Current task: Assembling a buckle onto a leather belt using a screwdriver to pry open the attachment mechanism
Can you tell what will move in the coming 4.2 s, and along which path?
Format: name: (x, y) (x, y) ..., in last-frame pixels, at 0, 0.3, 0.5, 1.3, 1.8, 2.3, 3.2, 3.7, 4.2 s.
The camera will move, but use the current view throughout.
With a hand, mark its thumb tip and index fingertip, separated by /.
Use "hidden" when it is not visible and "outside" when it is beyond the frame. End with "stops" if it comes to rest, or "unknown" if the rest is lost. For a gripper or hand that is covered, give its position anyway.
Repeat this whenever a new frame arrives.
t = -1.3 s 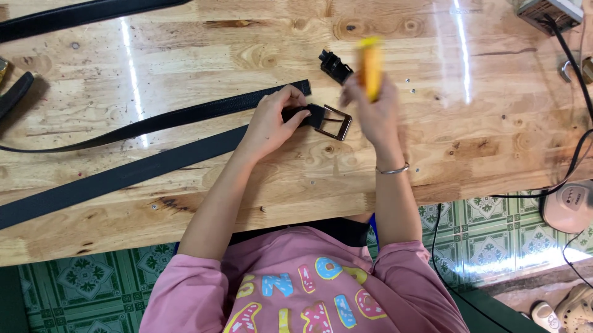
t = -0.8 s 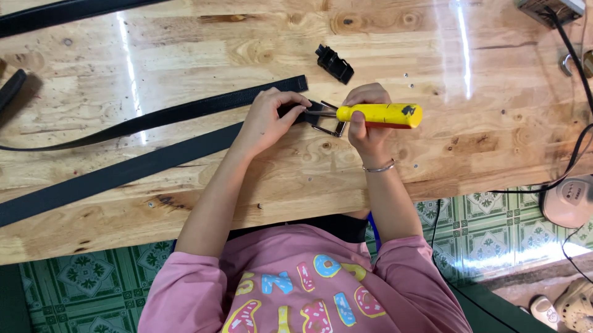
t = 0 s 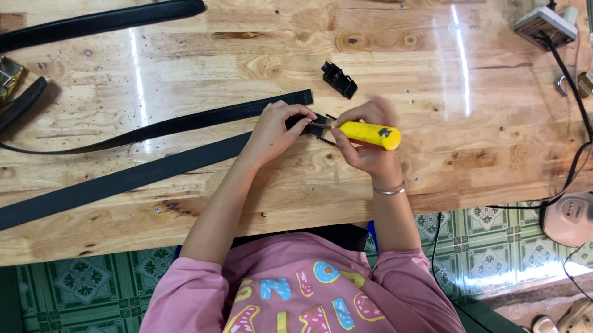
yellow and red screwdriver: (357, 131) (349, 144) (353, 134) (352, 107) (337, 100) (340, 103) (345, 102) (337, 103) (339, 103)
right hand: (327, 131)/(333, 125) (320, 139)/(341, 119) (349, 154)/(388, 139) (354, 104)/(382, 74) (345, 105)/(348, 60) (343, 97)/(356, 58) (356, 109)/(358, 47) (339, 106)/(350, 50) (331, 96)/(340, 71)

